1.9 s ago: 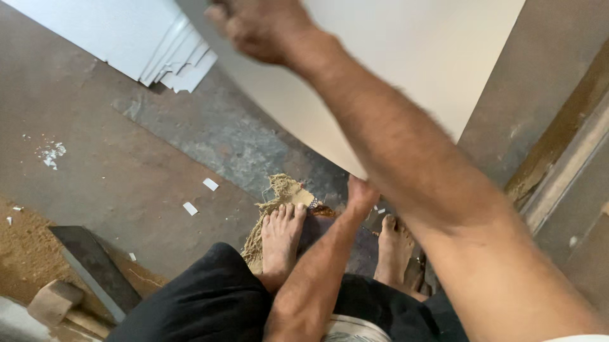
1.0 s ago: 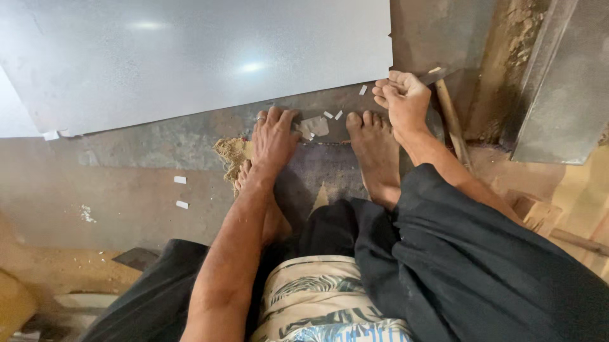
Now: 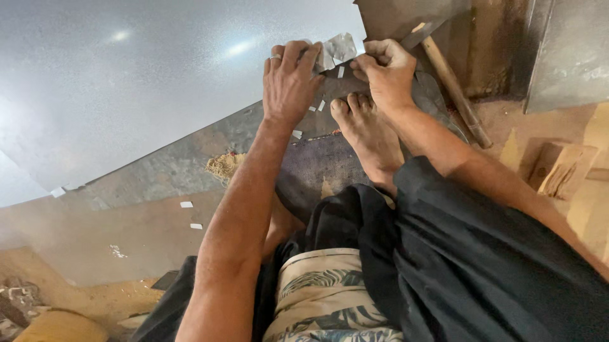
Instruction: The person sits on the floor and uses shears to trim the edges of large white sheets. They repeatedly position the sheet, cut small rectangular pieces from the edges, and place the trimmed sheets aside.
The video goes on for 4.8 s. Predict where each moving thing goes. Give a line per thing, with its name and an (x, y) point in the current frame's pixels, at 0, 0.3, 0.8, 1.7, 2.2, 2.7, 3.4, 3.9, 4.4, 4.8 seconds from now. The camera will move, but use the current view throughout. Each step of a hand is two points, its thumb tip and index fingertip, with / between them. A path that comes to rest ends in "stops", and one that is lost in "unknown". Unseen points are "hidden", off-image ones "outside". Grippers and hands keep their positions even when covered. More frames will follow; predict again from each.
large metal sheet with notched corners: (162, 71) (162, 71) (163, 72) (173, 59) (176, 63) (173, 58) (162, 59) (168, 58) (172, 59) (161, 62)
small notched metal template: (333, 51) (339, 50) (327, 54) (350, 3) (347, 9) (348, 7) (349, 2) (351, 4) (350, 5) outside
long metal shears: (433, 98) (433, 98) (438, 107) (446, 123) (441, 135) (398, 73) (397, 66) (402, 62) (404, 66) (389, 65)
left hand: (323, 81)/(317, 44) (326, 75)/(327, 39) (306, 71)/(320, 72) (329, 29)/(340, 31) (328, 33)/(341, 31) (327, 31)/(340, 26) (329, 28)/(345, 24) (329, 30)/(344, 26) (327, 32)/(340, 23) (330, 15)/(346, 16)
right hand: (362, 55)/(364, 51) (364, 54)/(366, 54) (367, 54)/(372, 55) (350, 128)/(353, 114) (348, 133)/(351, 115) (393, 129)/(383, 104) (394, 106)/(393, 117) (404, 111)/(399, 109) (413, 112)/(409, 104) (403, 124)/(388, 112)

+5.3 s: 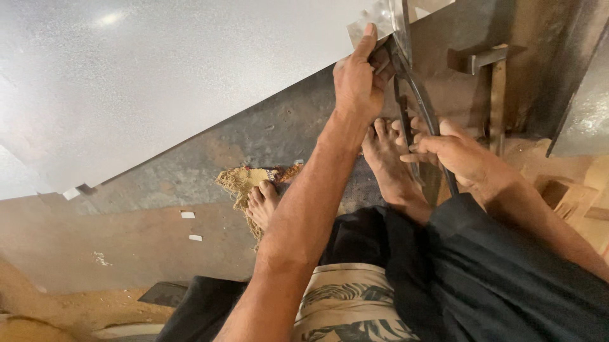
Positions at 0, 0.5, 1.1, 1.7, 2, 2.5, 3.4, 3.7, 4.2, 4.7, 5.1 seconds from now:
large metal sheet with notched corners: (181, 66) (177, 70) (190, 72) (209, 95) (208, 106) (203, 100) (174, 73) (199, 85) stops
small notched metal template: (383, 19) (385, 20) (358, 31) (337, 78) (337, 86) (327, 81) (327, 81) (330, 75) (338, 64) (337, 88) (333, 91)
long metal shears: (409, 81) (403, 84) (415, 91) (403, 118) (435, 108) (458, 89) (428, 154) (443, 180) (456, 181) stops
wooden-handled metal hammer: (498, 95) (498, 95) (498, 95) (498, 95) (498, 95) (498, 95) (498, 95) (498, 95) (496, 106) (443, 104) (408, 103)
left hand: (369, 33)/(381, 37) (373, 36)/(380, 42) (343, 54)/(359, 55) (324, 98)/(351, 101) (329, 104)/(356, 108) (380, 110)/(396, 114) (367, 106)/(377, 125) (352, 103)/(350, 101) (335, 86)/(332, 81) (329, 89)/(337, 59) (327, 89)/(340, 55)
right hand: (419, 143)/(404, 121) (401, 140)/(397, 129) (418, 143)/(402, 120) (427, 163)/(423, 159) (476, 136)/(493, 141) (509, 96)/(515, 80) (390, 162)/(396, 152) (372, 146)/(369, 133) (374, 151)/(369, 135) (449, 123)/(459, 101) (427, 121)/(423, 98)

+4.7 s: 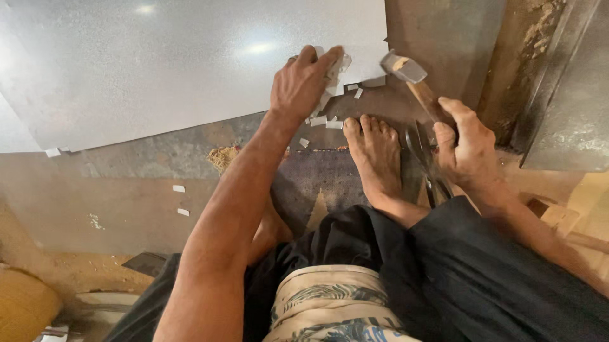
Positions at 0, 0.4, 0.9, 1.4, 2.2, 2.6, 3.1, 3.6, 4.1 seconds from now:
large metal sheet with notched corners: (195, 62) (195, 62) (195, 62) outside outside outside outside outside (374, 6)
small notched metal template: (331, 78) (328, 81) (329, 81) (305, 125) stops
wooden-handled metal hammer: (426, 98) (397, 98) (423, 56) (459, 114) stops
left hand: (327, 81)/(336, 53) (326, 82)/(341, 50) (329, 85)/(343, 60) (175, 116)/(180, 121) (197, 100)/(214, 100) (171, 149)/(187, 148) (149, 66)/(164, 76) outside (44, 156)/(58, 152)
right hand: (432, 118)/(441, 95) (417, 119)/(413, 95) (437, 79)/(446, 57) (385, 60)/(398, 42) (316, 110)/(323, 106) outside outside outside (371, 120)/(376, 122)

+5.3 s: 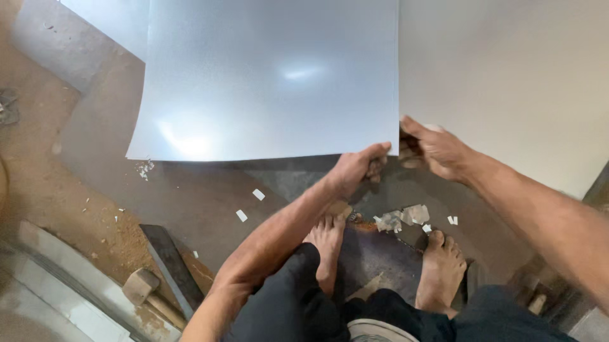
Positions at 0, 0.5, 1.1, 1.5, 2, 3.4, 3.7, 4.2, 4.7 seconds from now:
large plain metal sheet: (271, 76) (306, 117) (384, 130) (387, 134) (383, 144) (468, 158) (471, 152) (475, 153) (469, 160)
small notched metal template: (402, 219) (402, 219) (402, 219) (402, 219) (402, 219) hidden hidden (537, 271) (478, 249)
left hand: (381, 142)/(380, 154) (207, 176)/(226, 176) (243, 147)/(223, 135) (241, 144)/(217, 123) (218, 135)/(212, 120) (444, 201)/(447, 209) (448, 199)/(453, 204) (451, 215)/(450, 219) (454, 220)/(453, 227)
right hand: (409, 128)/(401, 144) (422, 144)/(428, 154) (480, 201)/(477, 195) (470, 236)/(471, 234) (474, 237)/(476, 230) (440, 231)/(445, 222) (402, 210)/(395, 202) (525, 258)/(528, 255) (477, 254)/(482, 256)

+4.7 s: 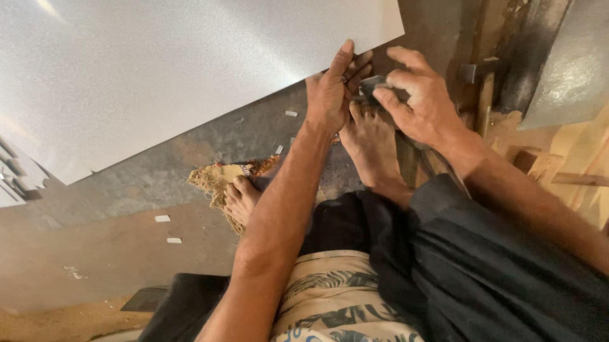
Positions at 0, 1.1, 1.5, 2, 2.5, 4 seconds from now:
large plain metal sheet: (176, 66) (172, 56) (169, 53) (169, 56) (173, 53) (171, 61)
small notched metal template: (375, 89) (466, 31) (403, 40) (383, 43) (444, 58) (415, 52)
left hand: (347, 49)/(354, 55) (349, 42)/(354, 44) (349, 44)/(350, 42) (349, 45)/(356, 49) (343, 49)/(349, 60) (331, 69)/(340, 70)
right hand: (382, 91)/(390, 85) (458, 11)/(459, 14) (396, 39)/(408, 43) (386, 48)/(396, 43) (445, 21)/(442, 26) (423, 56)/(412, 40)

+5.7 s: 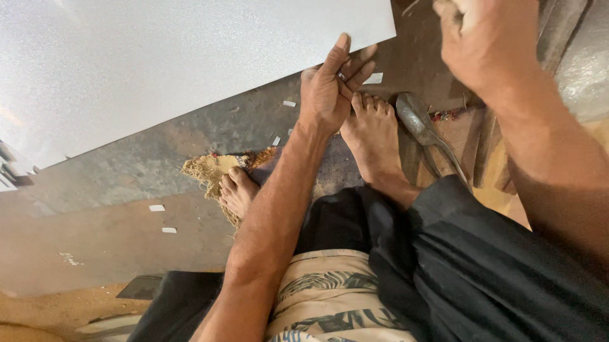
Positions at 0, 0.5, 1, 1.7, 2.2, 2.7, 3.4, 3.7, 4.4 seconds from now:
large plain metal sheet: (167, 57) (166, 59) (164, 57) (159, 33) (185, 22) (196, 12) (189, 18) (189, 21) (157, 51)
small notched metal template: hidden (390, 24) (387, 12) (430, 43) stops
long metal shears: (431, 138) (431, 138) (431, 138) (433, 140) (430, 154) (442, 63) (447, 53) (443, 55) (419, 112)
left hand: (338, 46)/(351, 49) (343, 46)/(356, 44) (342, 43)/(356, 36) (336, 36)/(350, 30) (375, 2)/(387, 2) outside outside outside (306, 59)/(317, 60)
right hand: (444, 3)/(436, 7) (412, 25)/(400, 23) (405, 20)/(395, 13) (350, 116)/(346, 99) (351, 127)/(354, 117) (431, 137)/(431, 95) (425, 99)/(428, 58) (421, 102)/(426, 57) (451, 163)/(451, 133)

